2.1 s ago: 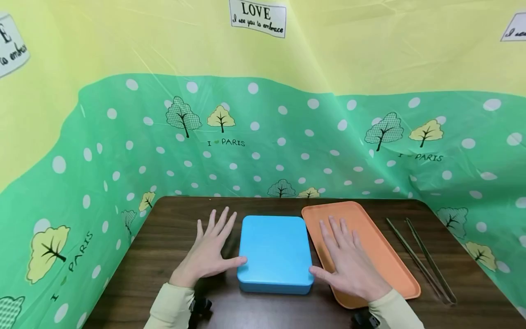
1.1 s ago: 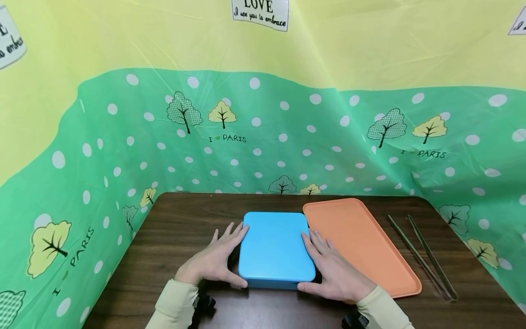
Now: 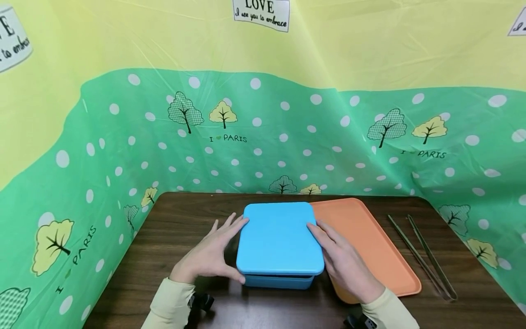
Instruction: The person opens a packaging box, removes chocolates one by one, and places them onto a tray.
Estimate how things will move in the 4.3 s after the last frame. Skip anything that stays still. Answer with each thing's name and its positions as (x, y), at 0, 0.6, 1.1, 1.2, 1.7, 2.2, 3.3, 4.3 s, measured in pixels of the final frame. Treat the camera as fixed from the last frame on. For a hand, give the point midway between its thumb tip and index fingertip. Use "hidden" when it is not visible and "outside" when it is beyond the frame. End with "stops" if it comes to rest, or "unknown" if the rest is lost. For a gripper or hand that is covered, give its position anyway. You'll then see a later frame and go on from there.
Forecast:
blue square tin lid: (280, 238) (276, 238) (277, 227) (277, 227) (275, 224) (259, 223) (196, 234) (195, 246)
left hand: (256, 247) (249, 227) (249, 222) (249, 215) (250, 219) (236, 218) (175, 232) (175, 243)
right hand: (322, 234) (322, 234) (322, 224) (323, 219) (315, 223) (299, 225) (231, 238) (230, 262)

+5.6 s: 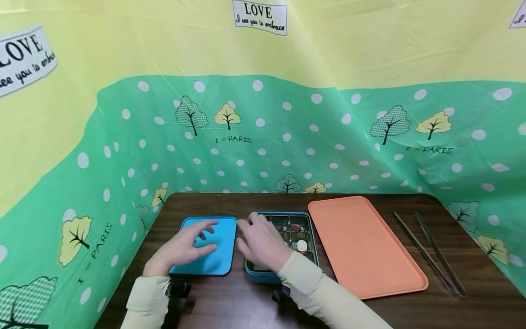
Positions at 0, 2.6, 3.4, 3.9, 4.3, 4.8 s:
metal tongs: (432, 256) (432, 245) (353, 214) (308, 215) (294, 218) (282, 215)
left hand: (224, 236) (258, 242) stops
right hand: (245, 232) (466, 263) (377, 223) (325, 226) (323, 226) (306, 223)

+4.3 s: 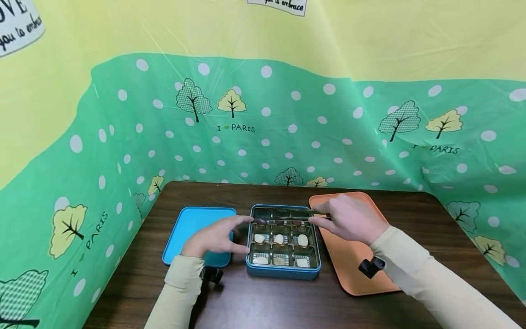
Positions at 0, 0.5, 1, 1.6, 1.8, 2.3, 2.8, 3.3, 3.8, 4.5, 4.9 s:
metal tongs: (305, 215) (291, 212) (287, 212) (288, 210) (286, 210) (286, 212) (286, 213) (288, 214) (290, 212) (305, 207) (321, 201)
dark brown chocolate: (262, 221) (262, 221) (262, 221) (262, 221) (262, 221) (262, 220) (262, 219) (262, 218) (263, 216) (269, 207) (285, 202)
right hand: (330, 223) (312, 220) (301, 213) (301, 211) (299, 211) (301, 215) (302, 222) (305, 223) (307, 224) (315, 209) (334, 204)

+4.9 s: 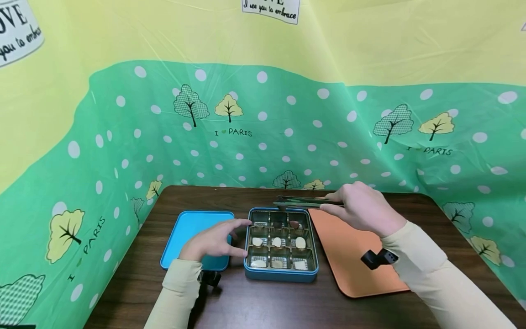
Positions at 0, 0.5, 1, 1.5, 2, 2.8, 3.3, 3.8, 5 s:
metal tongs: (316, 203) (348, 207) (362, 223) (362, 226) (363, 225) (338, 217) (317, 218) (311, 218) (301, 216)
dark brown chocolate: (281, 205) (309, 206) (324, 223) stops
right hand: (330, 206) (362, 212) (374, 228) (374, 233) (376, 233) (354, 224) (338, 228) (335, 227) (321, 223)

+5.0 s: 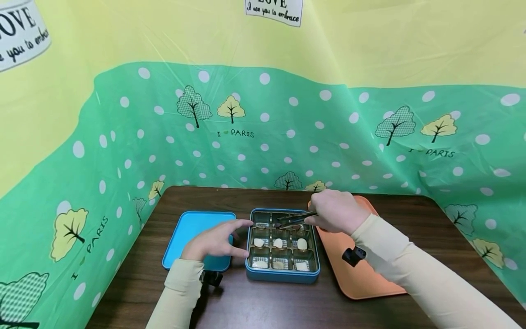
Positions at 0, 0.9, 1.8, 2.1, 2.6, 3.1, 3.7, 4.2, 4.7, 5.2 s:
metal tongs: (302, 217) (301, 217) (302, 218) (304, 218) (308, 216) (316, 215) (342, 210) (364, 214) (375, 221) (377, 223)
dark brown chocolate: (279, 224) (278, 224) (280, 224) (281, 224) (281, 220) (285, 218) (305, 209) (327, 215) (341, 224) (344, 226)
right hand: (322, 224) (316, 225) (322, 224) (323, 228) (330, 226) (332, 225) (358, 220) (377, 219) (388, 227) (392, 230)

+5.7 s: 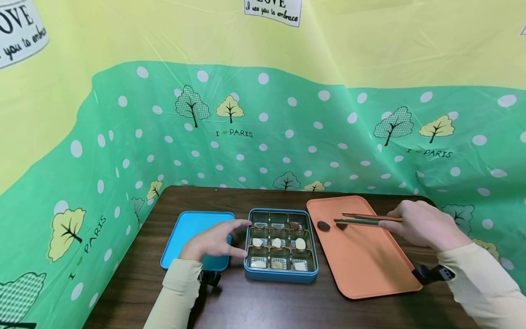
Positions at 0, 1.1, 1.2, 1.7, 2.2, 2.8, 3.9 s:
metal tongs: (377, 220) (336, 220) (333, 221) (326, 221) stops
right hand: (392, 228) (354, 231) (352, 232) (344, 233) (336, 233) stops

